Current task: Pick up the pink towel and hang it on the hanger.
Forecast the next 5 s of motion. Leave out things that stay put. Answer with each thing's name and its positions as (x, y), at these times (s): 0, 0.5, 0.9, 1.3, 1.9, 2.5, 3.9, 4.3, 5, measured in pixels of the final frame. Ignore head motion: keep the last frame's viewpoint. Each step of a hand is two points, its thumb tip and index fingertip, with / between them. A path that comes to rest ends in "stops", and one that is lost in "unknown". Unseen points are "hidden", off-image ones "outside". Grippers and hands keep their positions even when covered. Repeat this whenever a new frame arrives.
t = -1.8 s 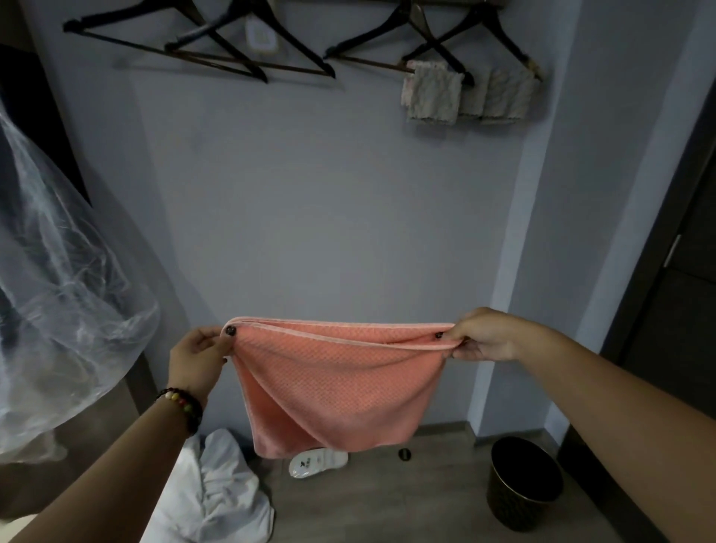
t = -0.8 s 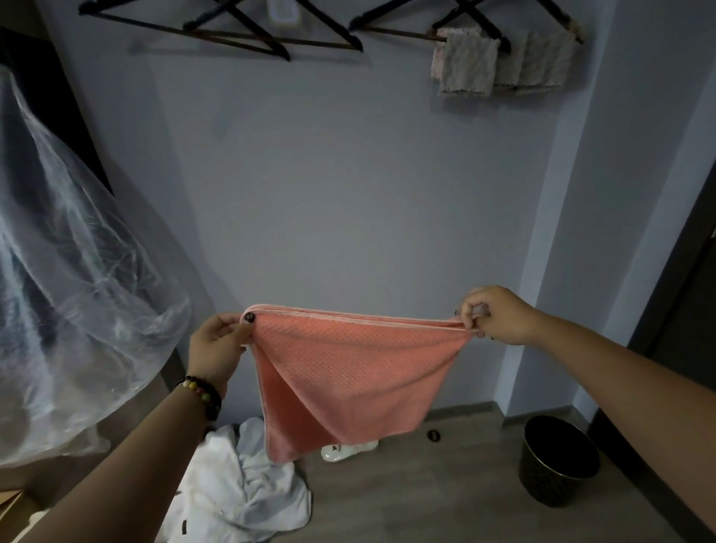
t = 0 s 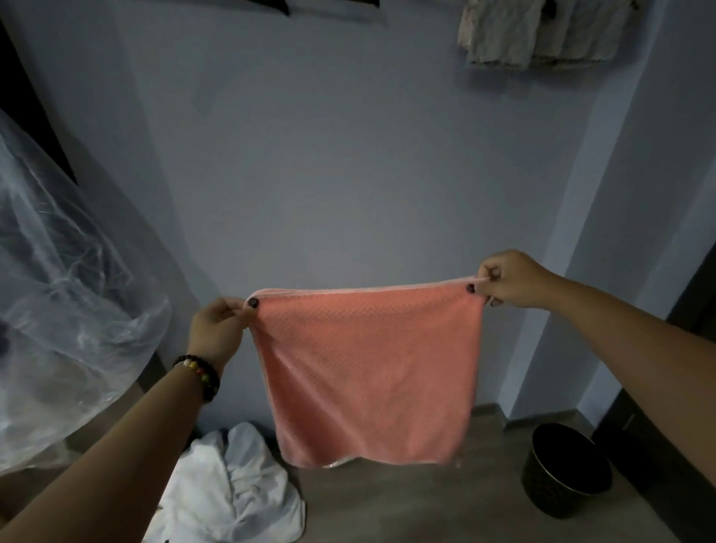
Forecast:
pink towel: (369, 375) (381, 269) (384, 262) (389, 243) (351, 225) (350, 229) (355, 163) (393, 99) (436, 13)
left hand: (253, 313)/(251, 312) (298, 249)/(302, 254) (334, 252)/(332, 250) (357, 243)/(360, 236) (355, 222)/(358, 213) (339, 213)/(345, 201) (355, 95)/(350, 103) outside/(389, 2) outside
right hand: (476, 286)/(487, 290) (450, 230)/(448, 230) (428, 259)/(418, 259) (391, 224)/(391, 231) (356, 208)/(367, 210) (390, 227)/(395, 225) (416, 120)/(426, 124) (452, 28)/(444, 41) outside

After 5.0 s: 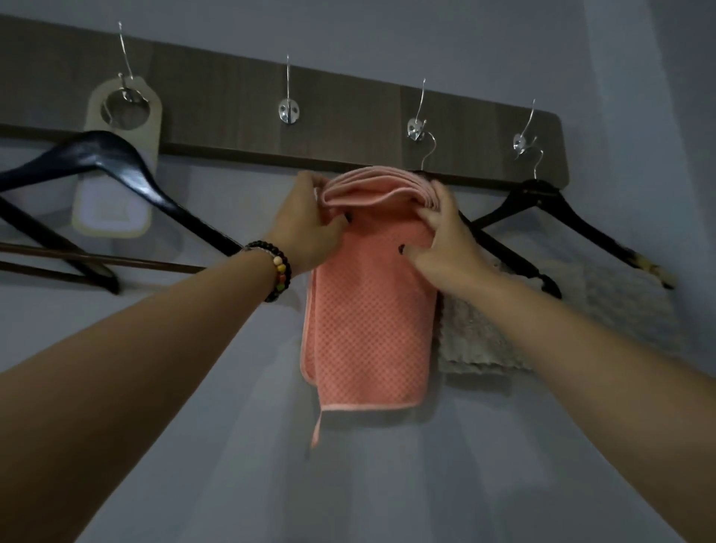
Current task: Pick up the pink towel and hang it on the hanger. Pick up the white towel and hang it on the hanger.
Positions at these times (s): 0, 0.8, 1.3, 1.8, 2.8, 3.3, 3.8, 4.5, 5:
pink towel: (371, 293) (386, 329) (454, 329) (419, 326) (408, 322) (401, 328) (348, 385) (348, 385) hidden
left hand: (340, 214)/(332, 187) (308, 250)/(301, 216) (306, 228)/(338, 238) (355, 260)/(370, 251) (346, 354)/(356, 341) (312, 368)/(325, 365) outside unknown
right hand: (400, 252)/(431, 182) (370, 272)/(407, 210) (394, 215)/(416, 242) (397, 211)/(418, 253) (444, 353)/(453, 346) (465, 393)/(476, 380) outside unknown

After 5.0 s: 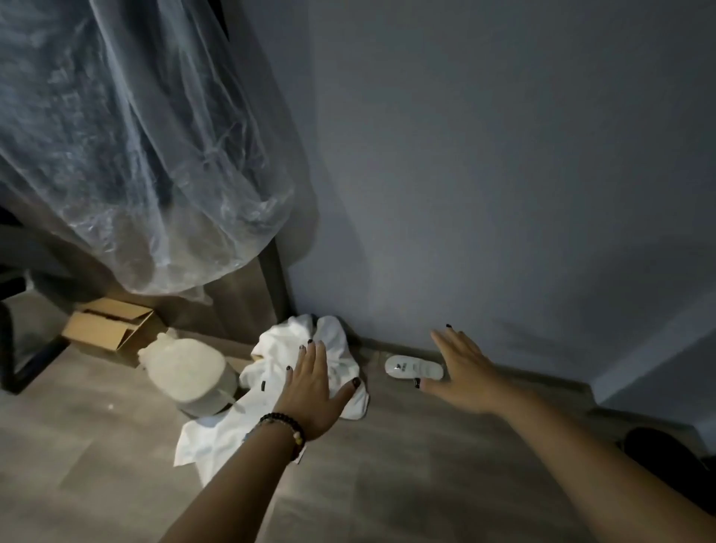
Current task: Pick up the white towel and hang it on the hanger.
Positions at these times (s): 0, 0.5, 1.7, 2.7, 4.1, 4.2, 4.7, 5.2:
white towel: (340, 364) (340, 364) (340, 364) (321, 355) (318, 277) (321, 267) (348, 251) (425, 314)
left hand: (354, 376)/(317, 338) (266, 369)/(246, 341) (272, 349)/(260, 344) (248, 332)/(245, 326) (273, 243)/(280, 228) (270, 225)/(280, 224) outside/(231, 64) (178, 304)/(206, 299)
right hand: (415, 379)/(433, 325) (293, 383)/(319, 344) (284, 351)/(296, 340) (307, 316)/(304, 313) (206, 80)/(234, 99) (225, 74)/(266, 103) (232, 243)/(300, 157) (248, 181)/(317, 170)

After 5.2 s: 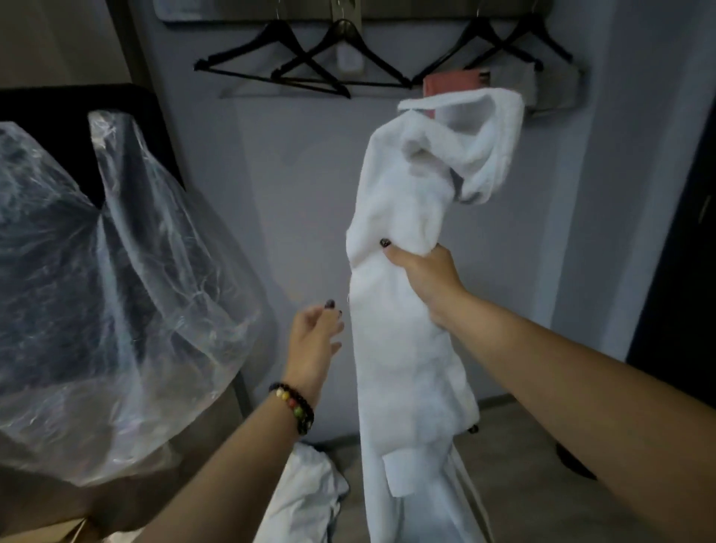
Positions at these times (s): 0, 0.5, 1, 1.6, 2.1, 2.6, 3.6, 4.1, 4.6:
white towel: (408, 325) (410, 428) (502, 449) (555, 455) (552, 492) (438, 464) (445, 444) (436, 523) outside
left hand: (337, 309)/(337, 312) (352, 351)/(366, 345) (539, 380)/(497, 387) (450, 299)/(452, 309) (534, 310)/(526, 311) (337, 290)/(299, 306) (347, 283)/(326, 302) (419, 389)/(386, 387) (369, 473)/(382, 485)
right hand: (383, 242)/(392, 238) (422, 266)/(430, 268) (540, 310)/(532, 305) (592, 277)/(550, 292) (537, 388)/(501, 317) (534, 323)/(523, 308) (508, 304)/(514, 302) (447, 350)/(453, 371) (468, 418)/(522, 448)

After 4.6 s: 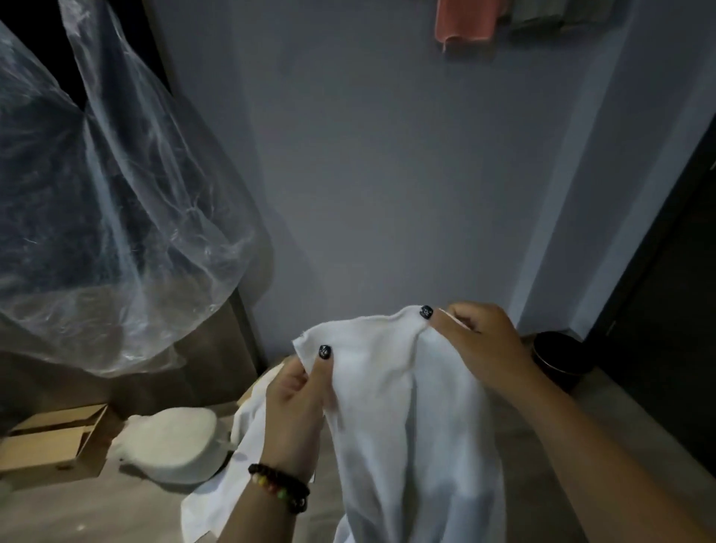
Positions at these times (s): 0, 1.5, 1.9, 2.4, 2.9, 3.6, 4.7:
white towel: (408, 425) (396, 339) (360, 311) (419, 258) (466, 263) (465, 221) (434, 222)
left hand: (330, 347)/(343, 361) (402, 261)/(400, 278) (350, 274)/(356, 295) (373, 254)/(382, 265) (457, 203)/(443, 227) (418, 216)/(418, 239) (400, 221)/(399, 237)
right hand: (424, 312)/(466, 336) (400, 305)/(414, 311) (367, 247)/(372, 261) (449, 197)/(455, 196) (446, 238)/(453, 240) (487, 152)/(492, 156) (450, 153)/(457, 160)

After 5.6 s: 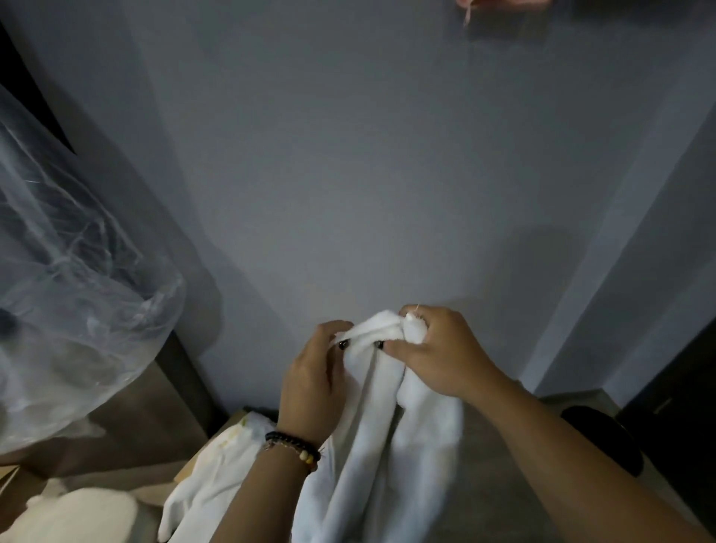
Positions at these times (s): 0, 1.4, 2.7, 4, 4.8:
white towel: (383, 437) (392, 431) (380, 466) (399, 459) (410, 411)
left hand: (335, 347)/(350, 333) (307, 384)/(317, 390) (371, 353)/(386, 357) (398, 377)/(369, 375) (386, 391)/(382, 403)
right hand: (380, 343)/(408, 346) (444, 323)/(454, 338) (391, 362)/(392, 374) (391, 315)/(388, 309) (428, 249)/(426, 247)

